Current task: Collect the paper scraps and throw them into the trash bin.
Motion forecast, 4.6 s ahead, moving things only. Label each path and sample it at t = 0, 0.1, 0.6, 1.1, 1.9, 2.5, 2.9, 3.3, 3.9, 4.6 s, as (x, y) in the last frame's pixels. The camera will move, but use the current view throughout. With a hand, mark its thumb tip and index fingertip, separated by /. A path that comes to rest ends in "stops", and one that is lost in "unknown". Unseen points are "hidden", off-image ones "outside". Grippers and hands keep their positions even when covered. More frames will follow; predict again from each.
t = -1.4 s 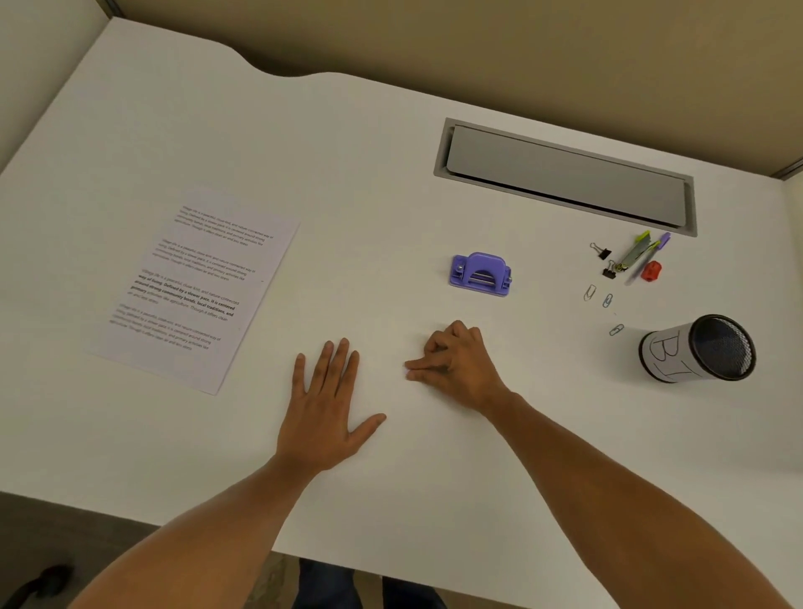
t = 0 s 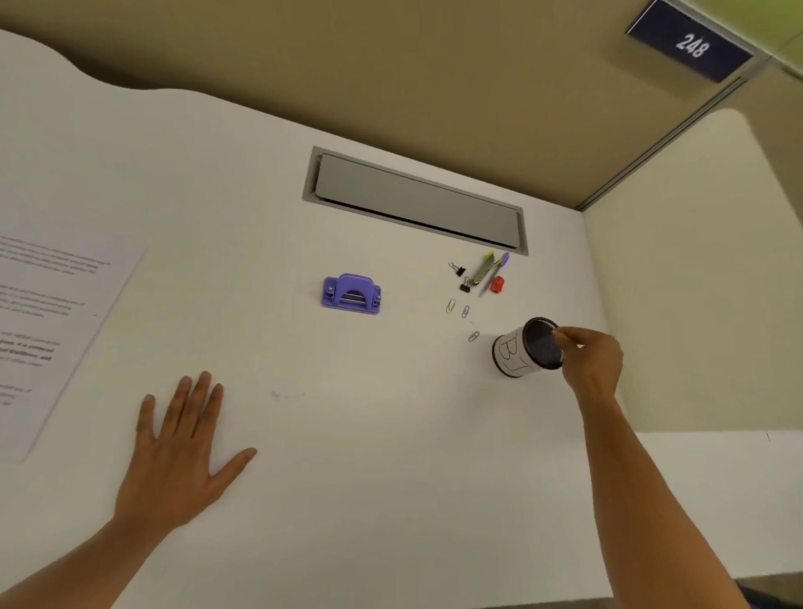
tiny white paper scrap: (275, 396) (275, 396) (275, 396) (275, 396) (268, 397) hidden hidden hidden (555, 337) hidden
right hand: (559, 336)/(553, 335) (564, 338)/(552, 336) (467, 352)/(471, 342) (277, 433)/(303, 397) (268, 400)/(267, 383) (284, 392)/(284, 396) (391, 353)/(381, 357) (573, 320)/(561, 319) (567, 336)/(561, 332) (284, 395)/(296, 385)

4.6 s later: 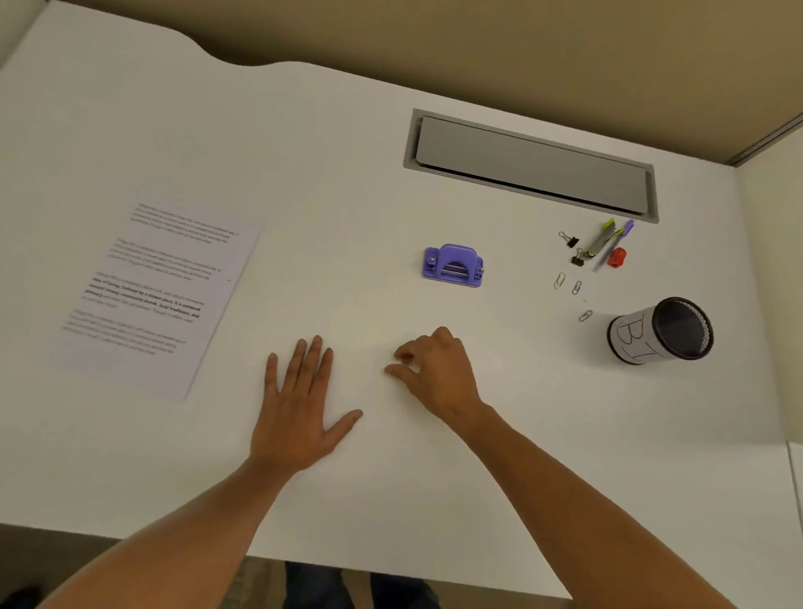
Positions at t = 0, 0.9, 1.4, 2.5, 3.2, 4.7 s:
tiny white paper scrap: hidden hidden hidden hidden (375, 364) (687, 321)
right hand: (388, 364)/(397, 355) (381, 358)/(385, 364) (523, 318)/(525, 316) (515, 325)/(516, 324) (377, 360)/(379, 358) (695, 317)/(699, 320)

